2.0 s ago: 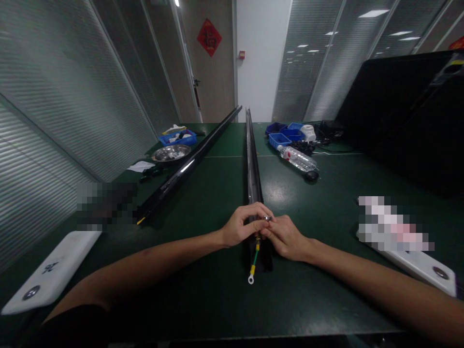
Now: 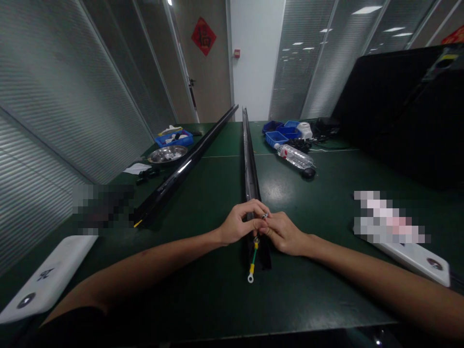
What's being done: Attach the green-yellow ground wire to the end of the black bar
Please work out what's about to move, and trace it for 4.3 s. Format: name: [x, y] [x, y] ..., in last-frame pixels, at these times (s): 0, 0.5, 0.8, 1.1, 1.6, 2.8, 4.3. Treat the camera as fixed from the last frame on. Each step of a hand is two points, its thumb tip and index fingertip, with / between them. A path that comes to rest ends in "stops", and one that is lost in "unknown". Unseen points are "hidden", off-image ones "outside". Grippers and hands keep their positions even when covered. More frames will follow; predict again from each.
small silver metal wrench: [266, 216] [264, 216] [263, 216] [263, 217] [263, 218] [263, 221] [259, 223]
left hand: [268, 225]/[265, 224] [268, 224]/[265, 224] [268, 223]/[264, 224] [268, 222]/[264, 225] [268, 223]/[264, 225] [266, 227]/[264, 236] [260, 230]/[263, 238]

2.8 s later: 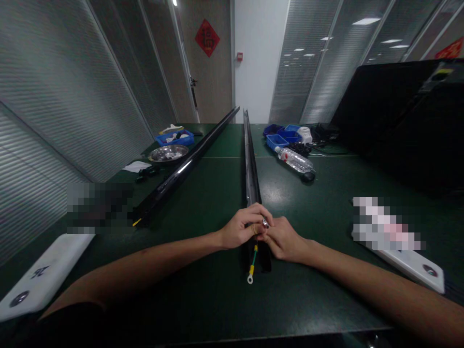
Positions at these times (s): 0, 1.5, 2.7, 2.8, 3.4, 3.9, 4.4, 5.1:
small silver metal wrench: [265, 223] [261, 226] [259, 217] [259, 217] [256, 217] [252, 216] stops
left hand: [268, 230]/[265, 239] [262, 232]/[264, 240] [262, 223]/[262, 236] [262, 224]/[262, 236] [261, 224]/[264, 235] [259, 223]/[258, 237] stops

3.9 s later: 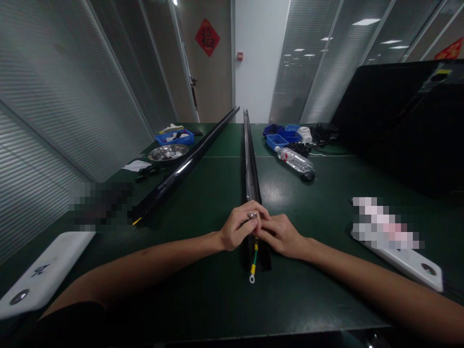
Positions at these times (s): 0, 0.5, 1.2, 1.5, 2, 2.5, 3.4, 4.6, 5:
left hand: [259, 222]/[258, 235] [258, 220]/[257, 235] [259, 218]/[257, 234] [260, 221]/[258, 234] [259, 214]/[268, 214] [258, 215]/[262, 218] [258, 212]/[263, 216] [258, 211]/[264, 213] [257, 210]/[263, 207]

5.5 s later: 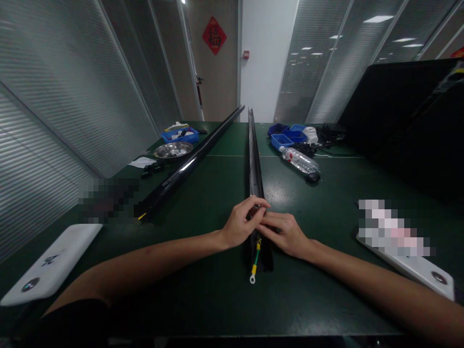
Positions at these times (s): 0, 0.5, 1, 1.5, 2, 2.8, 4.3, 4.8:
left hand: [264, 210]/[269, 209] [266, 213]/[266, 202] [265, 213]/[265, 202] [260, 212]/[264, 207] [260, 212]/[265, 206] [261, 214]/[261, 207] [268, 213]/[260, 215] [268, 213]/[261, 215]

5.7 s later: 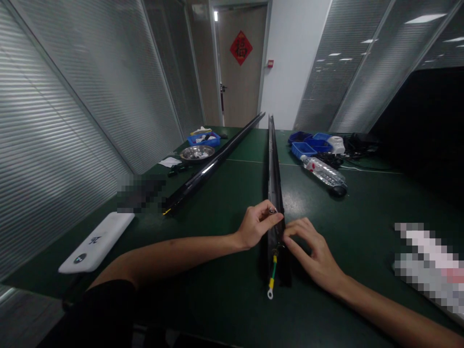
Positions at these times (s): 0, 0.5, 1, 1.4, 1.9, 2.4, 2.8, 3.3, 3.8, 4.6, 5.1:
left hand: [285, 216]/[274, 220] [288, 221]/[278, 223] [286, 219]/[277, 224] [285, 218]/[276, 223] [281, 214]/[273, 220] [289, 222]/[280, 221] [289, 223]/[280, 222] [288, 225]/[281, 222] stops
right hand: [286, 238]/[285, 244] [281, 239]/[275, 241] [280, 238]/[275, 240] [280, 240]/[276, 243] [278, 236]/[274, 240] [279, 237]/[277, 242] [278, 237]/[277, 244] [278, 237]/[275, 243] [278, 239]/[275, 244] [278, 241]/[279, 248] [278, 242]/[279, 247]

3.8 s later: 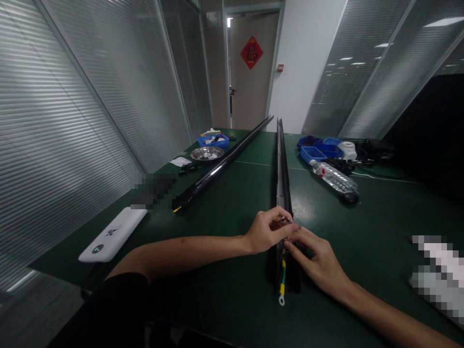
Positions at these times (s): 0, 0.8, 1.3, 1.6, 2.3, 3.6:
left hand: [299, 229]/[291, 226] [298, 228]/[291, 226] [300, 230]/[292, 228] [302, 231]/[293, 226] [299, 231]/[300, 217] [296, 230]/[303, 217]

